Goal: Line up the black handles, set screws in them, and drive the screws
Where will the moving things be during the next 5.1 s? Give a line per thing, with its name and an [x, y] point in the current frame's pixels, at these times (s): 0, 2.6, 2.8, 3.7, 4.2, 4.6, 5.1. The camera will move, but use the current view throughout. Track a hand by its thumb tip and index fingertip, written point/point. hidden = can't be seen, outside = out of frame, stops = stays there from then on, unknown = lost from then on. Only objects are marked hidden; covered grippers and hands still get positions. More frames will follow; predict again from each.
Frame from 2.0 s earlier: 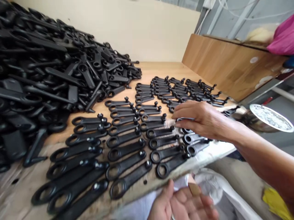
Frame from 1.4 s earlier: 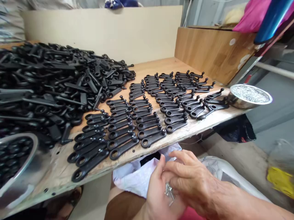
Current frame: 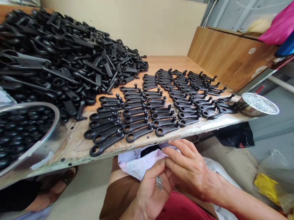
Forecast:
bunch of small silver screws: [159, 182] [169, 175] [168, 174] [158, 176] [156, 178] [154, 171] [155, 168]
left hand: [169, 161]/[167, 158] [165, 142]/[186, 146] [162, 141]/[186, 145] [155, 142]/[169, 148] [154, 146]/[167, 148] [151, 142]/[170, 141] [152, 141]/[171, 140]
right hand: [172, 165]/[166, 166] [176, 139]/[176, 144] [179, 107]/[177, 112] unknown

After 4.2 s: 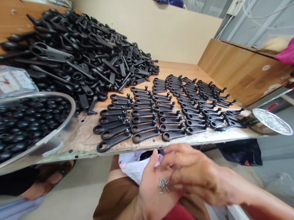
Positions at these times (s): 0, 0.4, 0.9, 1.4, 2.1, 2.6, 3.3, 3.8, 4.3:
bunch of small silver screws: [163, 185] [160, 177] [161, 174] [162, 180] [160, 188] [160, 201] [158, 197] [159, 173] [156, 164]
left hand: [163, 151]/[177, 155] [159, 146]/[178, 149] [159, 145]/[179, 148] [159, 147]/[180, 150] [154, 148]/[180, 151] [151, 157]/[172, 164] [154, 156]/[179, 162] [156, 144]/[175, 147] [153, 140]/[173, 143]
right hand: [175, 179]/[175, 186] [179, 108]/[178, 110] [174, 105]/[172, 106] [176, 107]/[174, 106] [176, 108]/[173, 106] [176, 205]/[173, 213] [168, 213]/[171, 216] [183, 111]/[183, 115] [177, 104]/[177, 106]

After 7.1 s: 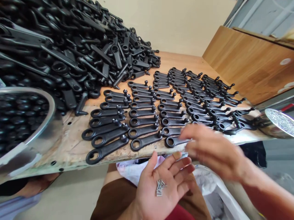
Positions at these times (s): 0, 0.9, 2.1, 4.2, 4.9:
bunch of small silver screws: [160, 187] [160, 181] [166, 192] [161, 179] [154, 169]
left hand: [160, 152]/[180, 154] [162, 151]/[181, 154] [170, 155]/[190, 161] [164, 145]/[182, 151] [157, 145]/[178, 151]

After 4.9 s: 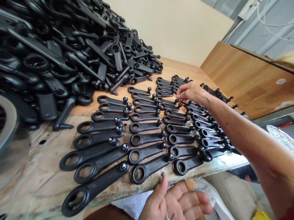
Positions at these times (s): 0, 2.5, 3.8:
left hand: [169, 175]/[197, 184] [176, 175]/[204, 189] [232, 151]/[255, 160]
right hand: [177, 98]/[178, 97] [186, 93]/[184, 94] [237, 139]/[234, 148]

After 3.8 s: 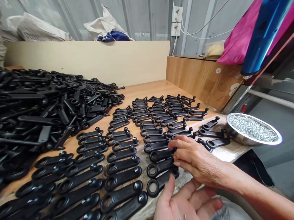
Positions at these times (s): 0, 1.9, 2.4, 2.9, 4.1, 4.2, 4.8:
black crank handle: [205, 145] [205, 145] [205, 145] [205, 145] [203, 164] [203, 165] [209, 156]
right hand: [174, 159]/[178, 170] [207, 194]/[213, 199] [235, 146]/[229, 150] [230, 131]/[231, 135] [213, 163]/[208, 167] [215, 165]/[210, 171] [218, 153]/[213, 155]

